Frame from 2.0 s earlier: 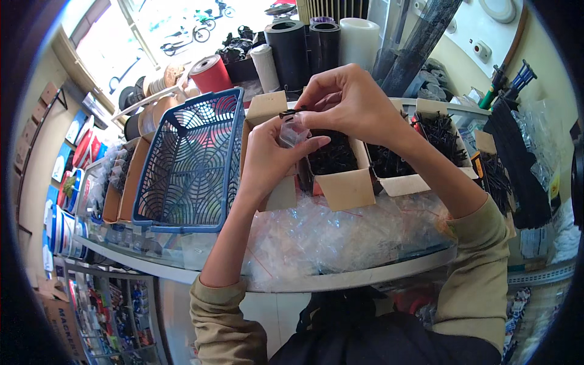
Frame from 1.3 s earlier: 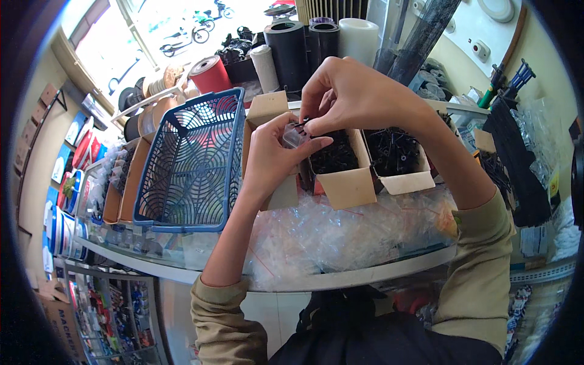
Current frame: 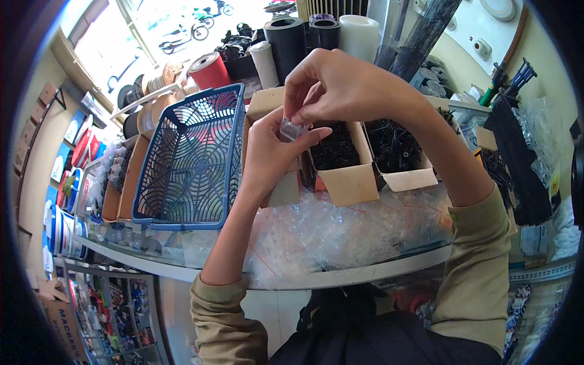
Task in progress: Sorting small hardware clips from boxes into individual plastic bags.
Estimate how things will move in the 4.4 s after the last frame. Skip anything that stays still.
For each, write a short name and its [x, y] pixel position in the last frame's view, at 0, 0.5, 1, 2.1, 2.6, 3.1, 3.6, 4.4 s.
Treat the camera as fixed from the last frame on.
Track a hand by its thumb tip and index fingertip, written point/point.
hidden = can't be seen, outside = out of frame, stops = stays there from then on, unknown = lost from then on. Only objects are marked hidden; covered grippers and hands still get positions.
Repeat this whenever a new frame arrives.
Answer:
small clear zip bag: [290, 130] [290, 128] [275, 120] [290, 132] [290, 130] [296, 135] [294, 135] [293, 140]
pinch of small black clips: hidden hidden hidden hidden hidden [320, 124] [301, 112] [292, 134]
left hand: [324, 135]/[309, 126] [321, 134]/[307, 122] [307, 110]/[298, 116] [318, 130]/[305, 131] [319, 129]/[304, 130] [327, 141]/[307, 136] [325, 140]/[308, 134] [321, 139]/[311, 127]
right hand: [301, 113]/[297, 110] [299, 110]/[297, 103] [337, 156]/[320, 134] [329, 171]/[310, 147] [331, 152]/[319, 143] [332, 120]/[325, 112] [310, 109]/[308, 102] [307, 129]/[308, 120]

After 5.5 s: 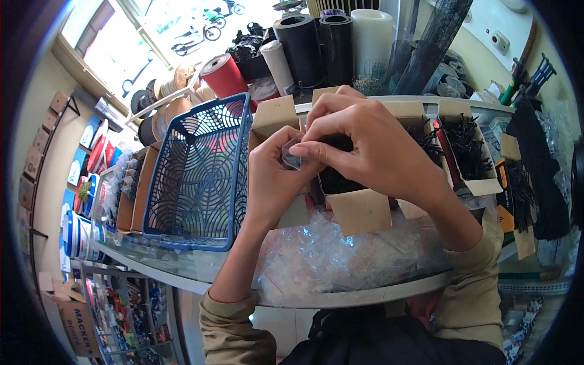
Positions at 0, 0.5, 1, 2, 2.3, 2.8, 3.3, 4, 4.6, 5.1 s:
small clear zip bag: [292, 154] [290, 149] [293, 151] [295, 152] [296, 152] [303, 152] [299, 156] [301, 162] [301, 162] [266, 156]
pinch of small black clips: hidden hidden hidden hidden hidden [325, 120] [308, 145] [305, 154] hidden hidden
left hand: [322, 156]/[310, 148] [321, 141]/[308, 138] [328, 150]/[308, 144] [329, 151]/[309, 143] [331, 151]/[310, 142] [335, 160]/[313, 151] [330, 158]/[312, 150] [338, 163]/[318, 152] [336, 161]/[320, 146] [271, 123]/[276, 131]
right hand: [306, 154]/[311, 143] [357, 158]/[351, 140] [367, 181]/[360, 167] [355, 171]/[350, 157] [352, 159]/[348, 145] [337, 124]/[338, 115] [325, 148]/[323, 138] [324, 161]/[318, 149] [317, 154]/[314, 146] [343, 137]/[338, 126]

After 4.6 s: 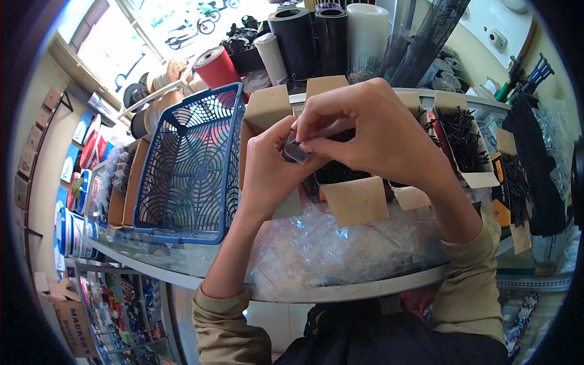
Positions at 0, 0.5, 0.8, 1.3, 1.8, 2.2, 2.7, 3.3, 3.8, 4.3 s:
small clear zip bag: [295, 151] [259, 144] [261, 130] [297, 144] [296, 149] [295, 147] [295, 148] [293, 150] [295, 149] [283, 143]
pinch of small black clips: hidden hidden hidden hidden hidden hidden [323, 118] [303, 145] [301, 136] hidden
left hand: [331, 150]/[315, 135] [264, 109]/[270, 119] [298, 120]/[282, 124] [329, 143]/[308, 132] [332, 160]/[313, 147] [333, 160]/[313, 147] [330, 159]/[313, 144] [327, 158]/[310, 140] [329, 159]/[316, 130] [324, 151]/[306, 122]
right hand: [312, 141]/[309, 133] [338, 125]/[333, 114] [361, 178]/[345, 153] [358, 176]/[348, 151] [350, 178]/[348, 153] [347, 163]/[342, 147] [334, 128]/[332, 114] [316, 152]/[312, 137] [305, 145]/[294, 130] [303, 148]/[298, 135]

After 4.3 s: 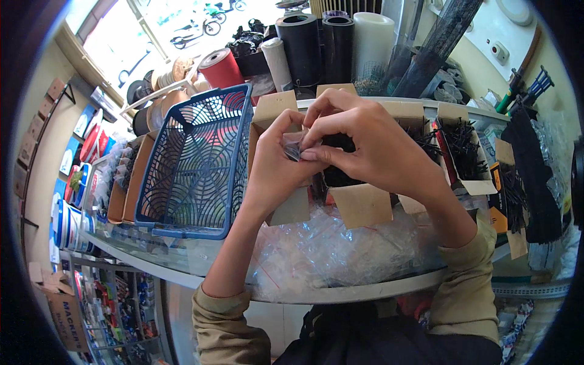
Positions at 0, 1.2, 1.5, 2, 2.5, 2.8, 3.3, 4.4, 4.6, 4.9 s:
small clear zip bag: [293, 147] [347, 99] [332, 125] [326, 122] [345, 109] [323, 133] [286, 129] stops
left hand: [331, 157]/[315, 128] [340, 146]/[308, 98] [339, 146]/[320, 109] [328, 139]/[322, 115] [320, 123]/[303, 93] [338, 148]/[310, 97] [313, 132]/[300, 111] [320, 129]/[306, 134] stops
right hand: [313, 153]/[308, 140] [360, 80]/[358, 77] [342, 101]/[339, 99] [333, 108]/[329, 100] [344, 90]/[345, 84] [320, 116]/[318, 112] [285, 127]/[293, 118] [344, 162]/[339, 144] stops

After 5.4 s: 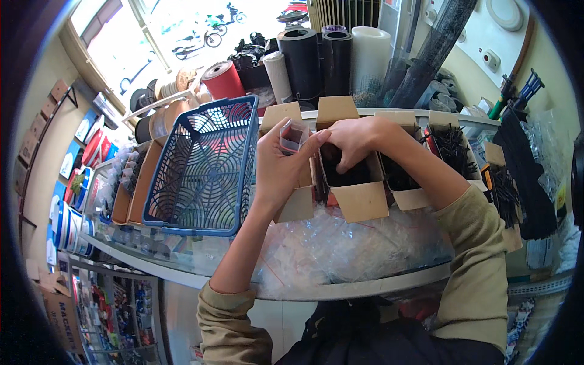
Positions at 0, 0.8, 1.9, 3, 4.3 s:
small clear zip bag: [293, 137] [292, 138] [295, 136] [296, 137] [300, 150]
left hand: [325, 134]/[313, 141] [324, 138]/[311, 140] [326, 135]/[312, 141] [330, 138]/[316, 140] [325, 153]/[320, 143]
right hand: [343, 174]/[331, 151] [345, 170]/[320, 151] [346, 169]/[338, 157] [348, 152]/[342, 143] [319, 146]/[319, 135]

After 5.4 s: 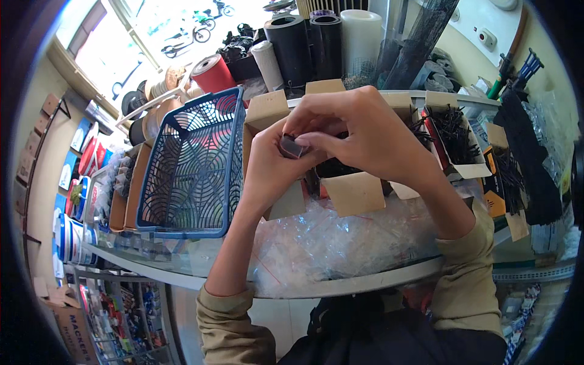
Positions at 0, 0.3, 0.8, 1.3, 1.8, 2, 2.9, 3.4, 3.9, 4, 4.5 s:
small clear zip bag: [292, 147] [293, 148] [287, 143] [308, 116] [337, 95] [342, 115] [321, 142] [322, 138] [324, 140] stops
left hand: [329, 152]/[318, 132] [328, 154]/[318, 130] [327, 154]/[309, 126] [332, 150]/[300, 99] [301, 116]/[286, 101] [301, 116]/[288, 103] [330, 149]/[323, 123] [318, 134]/[322, 128] [312, 129]/[314, 125] [313, 129]/[314, 126] [317, 133]/[312, 127]
right hand: [306, 140]/[297, 128] [305, 141]/[299, 130] [304, 137]/[296, 122] [324, 113]/[322, 104] [348, 88]/[345, 80] [345, 89]/[346, 81] [324, 127]/[321, 118] [336, 129]/[334, 119] stops

